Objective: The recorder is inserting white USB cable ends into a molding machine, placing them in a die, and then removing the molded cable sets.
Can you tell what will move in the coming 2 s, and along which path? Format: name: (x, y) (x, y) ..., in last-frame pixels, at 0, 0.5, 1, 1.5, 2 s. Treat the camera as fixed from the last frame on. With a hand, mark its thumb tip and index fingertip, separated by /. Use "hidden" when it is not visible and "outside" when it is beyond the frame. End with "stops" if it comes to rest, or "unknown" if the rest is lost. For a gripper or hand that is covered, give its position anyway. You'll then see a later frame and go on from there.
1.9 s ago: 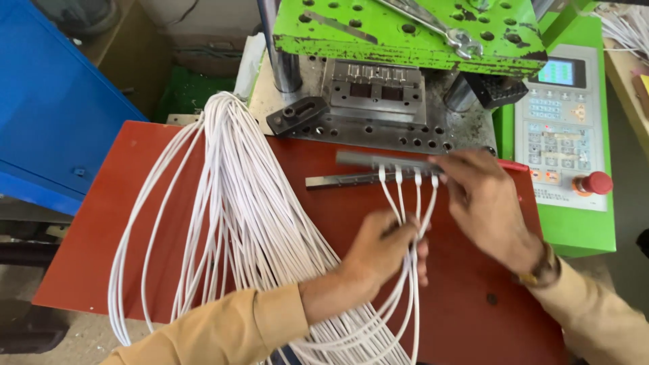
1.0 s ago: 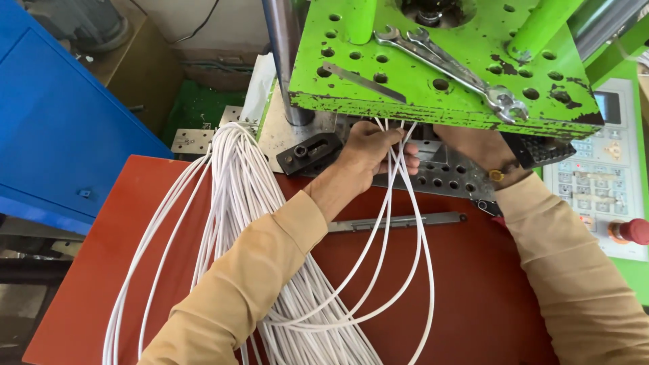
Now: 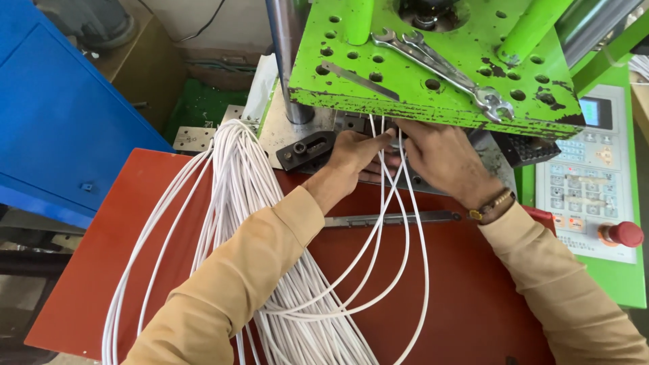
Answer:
set of four white USB cables: (396, 211) (395, 201) (400, 190) stops
left hand: (390, 132)/(390, 151) (380, 139)/(372, 153) (330, 197)/(313, 177) (294, 281)/(276, 243) (271, 284)/(258, 259)
right hand: (408, 140)/(401, 120) (394, 122)/(377, 101) (426, 67)/(407, 62) (425, 61)/(407, 59) (421, 72)/(408, 66)

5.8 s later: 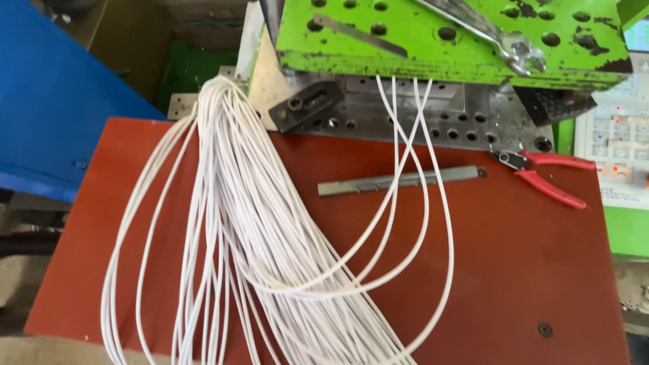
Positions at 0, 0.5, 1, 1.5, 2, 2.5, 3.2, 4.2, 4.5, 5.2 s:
set of four white USB cables: hidden hidden hidden outside outside outside outside outside outside (460, 322)
left hand: (303, 359)/(305, 336) (297, 351)/(306, 328) outside outside outside outside outside (504, 359)/outside (543, 251)/(563, 197) (415, 188)/(428, 160)

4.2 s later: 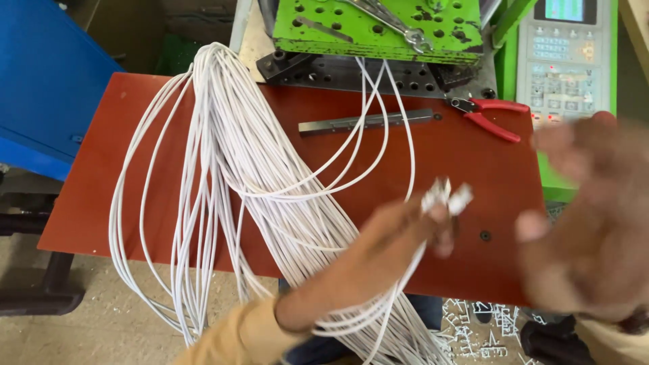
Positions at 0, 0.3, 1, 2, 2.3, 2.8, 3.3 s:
gray metal connector holder bar: (366, 122) (366, 122) (370, 129) (394, 166) (393, 168) (404, 165) (406, 163)
set of four white USB cables: (401, 284) (417, 250) (418, 229) (417, 237) (404, 243) (429, 242) (434, 244)
left hand: (438, 216)/(445, 239) (448, 104)/(481, 101) (384, 138)/(395, 113) (375, 174)/(385, 155) (380, 173)/(383, 157) (375, 177)/(377, 158) (375, 177)/(378, 157)
right hand: (528, 220)/(515, 164) (415, 175)/(415, 163) (437, 175)/(430, 162) (407, 170)/(401, 160) (417, 177)/(401, 165) (425, 162)/(419, 143) (437, 164)/(459, 152)

